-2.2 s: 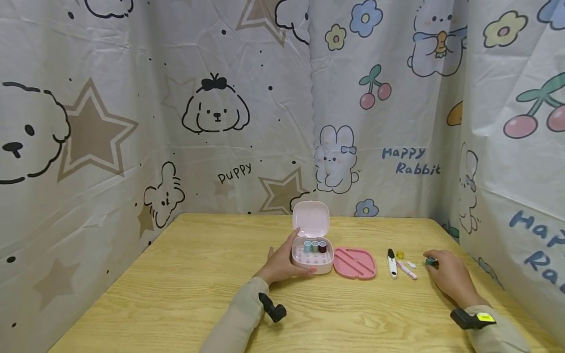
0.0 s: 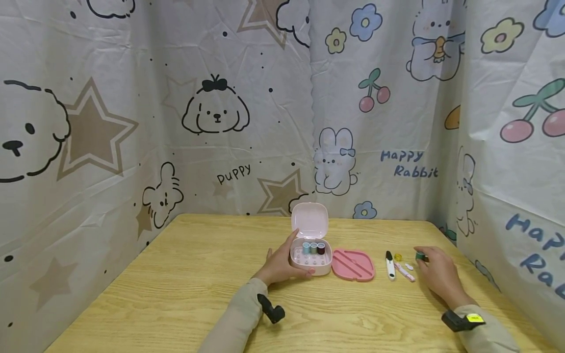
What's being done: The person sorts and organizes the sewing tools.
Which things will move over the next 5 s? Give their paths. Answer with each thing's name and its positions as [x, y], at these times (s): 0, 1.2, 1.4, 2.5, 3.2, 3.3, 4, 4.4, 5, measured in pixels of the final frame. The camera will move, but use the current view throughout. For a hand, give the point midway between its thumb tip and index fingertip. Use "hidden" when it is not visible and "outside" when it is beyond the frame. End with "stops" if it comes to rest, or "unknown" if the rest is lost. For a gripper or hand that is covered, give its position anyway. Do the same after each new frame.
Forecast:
dark green thread spool: [421, 257] [402, 251] [399, 250] [371, 243] [350, 240] [348, 240] [325, 239] [312, 240] [299, 240]
right hand: [412, 253] [393, 247] [391, 246] [364, 238] [343, 236] [341, 238] [318, 236] [307, 237] [294, 239]

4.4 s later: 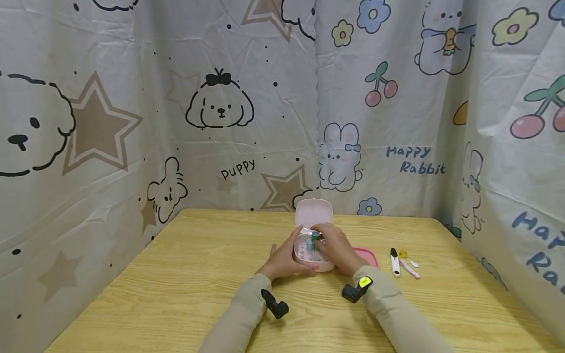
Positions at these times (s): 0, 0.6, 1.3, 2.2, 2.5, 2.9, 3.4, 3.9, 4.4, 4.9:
dark green thread spool: [316, 236] [303, 236] [303, 238] [303, 239] [302, 240] stops
right hand: [311, 234] [298, 236] [299, 239] [300, 240] [300, 240] [300, 239] [300, 239] [306, 234] [324, 228] [347, 230]

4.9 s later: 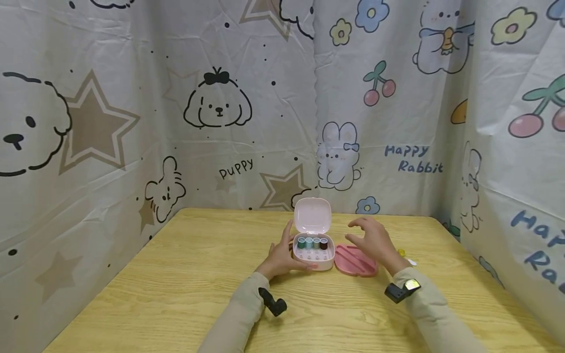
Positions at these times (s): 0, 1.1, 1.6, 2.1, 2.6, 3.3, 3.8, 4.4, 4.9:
pink divider tray: [355, 261] [353, 261] [353, 261] [353, 260] [353, 258] [355, 250] [354, 248] [347, 245] [333, 243]
right hand: [346, 229] [349, 255] [349, 257] [350, 259] [352, 256] [352, 249] [351, 246] [343, 243] [329, 241]

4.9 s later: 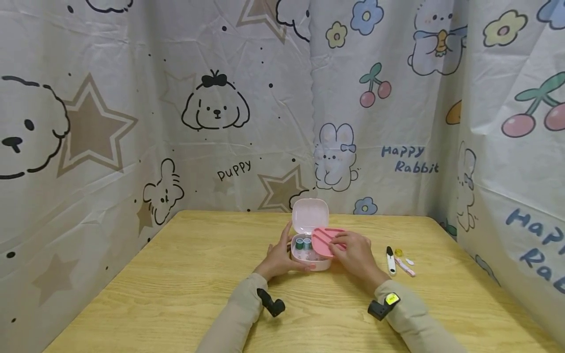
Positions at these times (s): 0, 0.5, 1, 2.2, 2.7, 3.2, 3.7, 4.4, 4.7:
pink divider tray: [329, 241] [314, 242] [309, 244] [308, 246] stops
right hand: [327, 242] [313, 242] [308, 244] [308, 246] [307, 247] [307, 247] [308, 247] [317, 239] [324, 238]

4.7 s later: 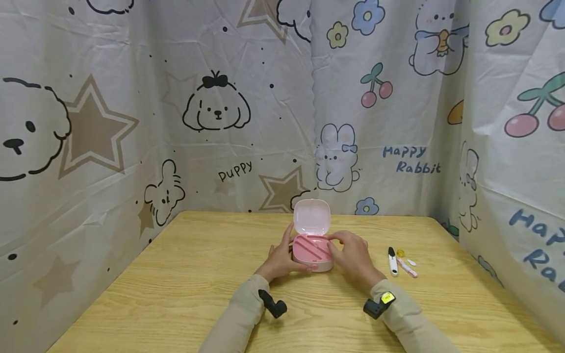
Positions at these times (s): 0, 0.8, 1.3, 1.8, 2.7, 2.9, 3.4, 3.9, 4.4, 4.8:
pink and white seam ripper: [407, 268] [407, 268] [407, 268] [407, 268] [404, 264] [404, 264] [404, 261] [405, 258] [393, 256] [377, 251]
right hand: [325, 238] [368, 240] [388, 246] [393, 253] [396, 260] [396, 260] [396, 259] [395, 255] [381, 251] [366, 247]

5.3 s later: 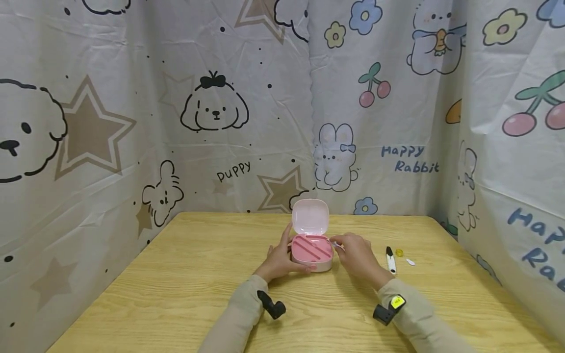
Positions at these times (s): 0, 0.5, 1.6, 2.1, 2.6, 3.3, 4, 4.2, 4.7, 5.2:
pink and white seam ripper: [339, 246] [314, 244] [301, 247] [302, 247] stops
right hand: [330, 242] [307, 244] [297, 248] [298, 247] [298, 246] [334, 225] [391, 231] [394, 237] [392, 246] [394, 249]

